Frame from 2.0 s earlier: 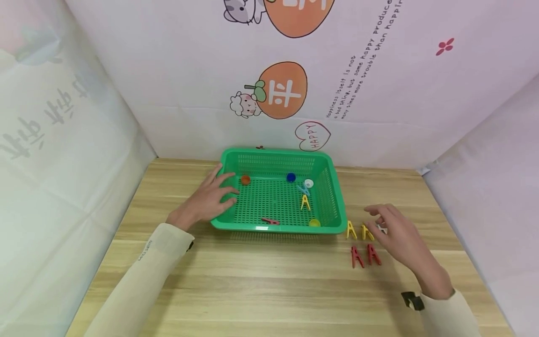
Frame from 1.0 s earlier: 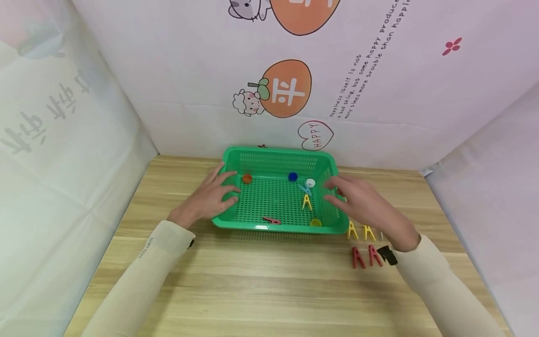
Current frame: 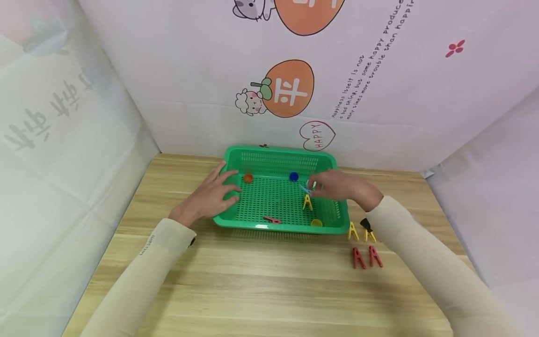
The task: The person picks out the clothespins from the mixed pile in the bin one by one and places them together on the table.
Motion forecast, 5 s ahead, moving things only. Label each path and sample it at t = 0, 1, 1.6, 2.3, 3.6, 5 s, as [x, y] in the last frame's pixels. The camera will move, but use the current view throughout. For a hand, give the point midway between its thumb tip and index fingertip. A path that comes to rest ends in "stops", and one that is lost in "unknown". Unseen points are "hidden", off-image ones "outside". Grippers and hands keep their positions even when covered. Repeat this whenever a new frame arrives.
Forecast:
yellow clothespin: [307, 202] [306, 202] [303, 200] [301, 191] [324, 194] [361, 205]
right hand: [313, 194] [307, 206] [305, 206] [305, 197] [329, 204] [365, 219]

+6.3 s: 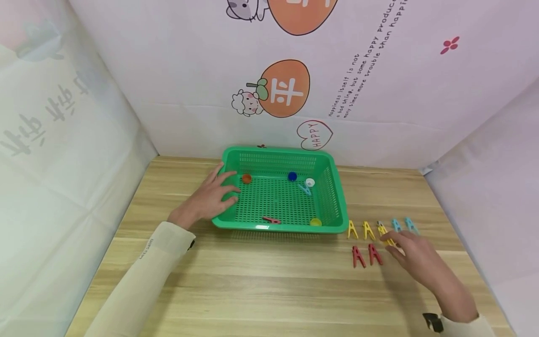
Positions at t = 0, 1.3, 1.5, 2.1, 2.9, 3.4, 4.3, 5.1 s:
yellow clothespin: [387, 235] [392, 252] stops
right hand: [389, 245] [394, 261] [394, 261] [394, 261] [401, 255] [400, 235] [366, 196] [337, 178]

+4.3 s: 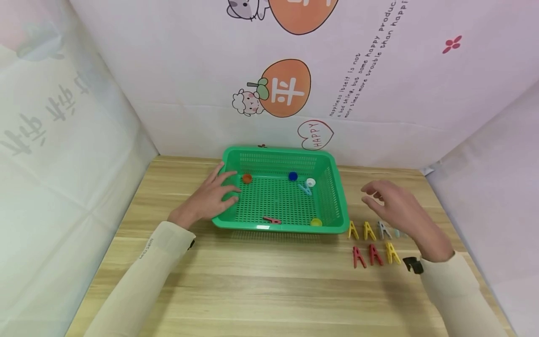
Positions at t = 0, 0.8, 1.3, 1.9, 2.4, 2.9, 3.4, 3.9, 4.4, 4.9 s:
light blue clothespin: [306, 189] [306, 189] [306, 189] [306, 189] [306, 189] [299, 188] [292, 187] [292, 187] [293, 187] [289, 182]
right hand: [367, 197] [338, 178] [324, 182] [315, 183] [311, 192] [299, 195] [295, 186] [302, 184] [303, 187] [297, 182]

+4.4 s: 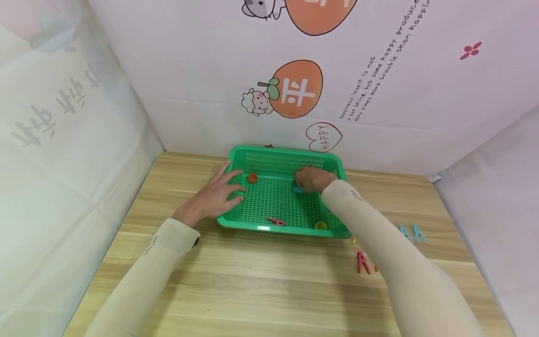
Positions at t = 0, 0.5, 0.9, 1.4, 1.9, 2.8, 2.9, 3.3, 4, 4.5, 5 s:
light blue clothespin: [299, 189] [296, 183] [297, 184] [306, 185] [322, 186] [362, 196] [366, 199] [385, 211] [404, 230] [413, 243] [415, 253]
right hand: [309, 189] [304, 184] [303, 186] [311, 188] [325, 189] [365, 200] [369, 202] [386, 215] [407, 234] [419, 247] [419, 254]

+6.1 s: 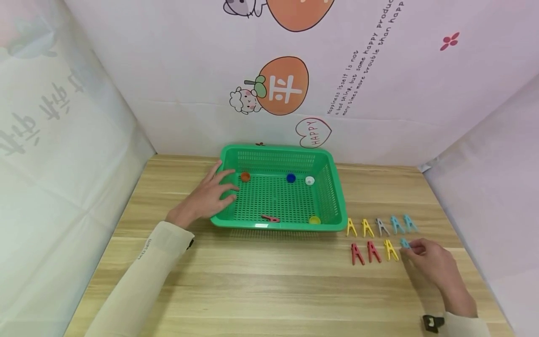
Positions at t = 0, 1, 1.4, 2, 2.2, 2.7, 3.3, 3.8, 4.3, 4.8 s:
right hand: [412, 246] [404, 216] [383, 199] [352, 184] [343, 182] [324, 182] [303, 187] [285, 197] [272, 212] [267, 219]

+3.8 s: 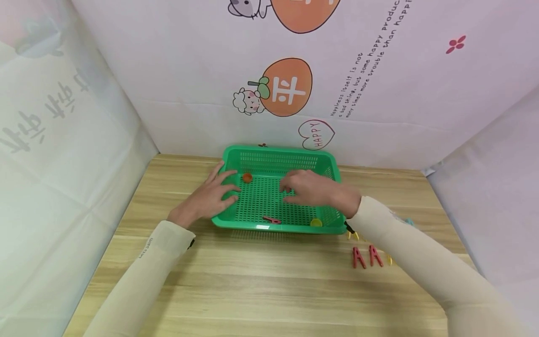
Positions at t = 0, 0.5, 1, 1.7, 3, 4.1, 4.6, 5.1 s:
red clothespin: [272, 220] [272, 220] [271, 219] [270, 218] [272, 217] [280, 197] [292, 191] [305, 187]
right hand: [287, 199] [274, 213] [269, 220] [278, 214] [280, 217] [289, 200] [300, 195] [313, 192]

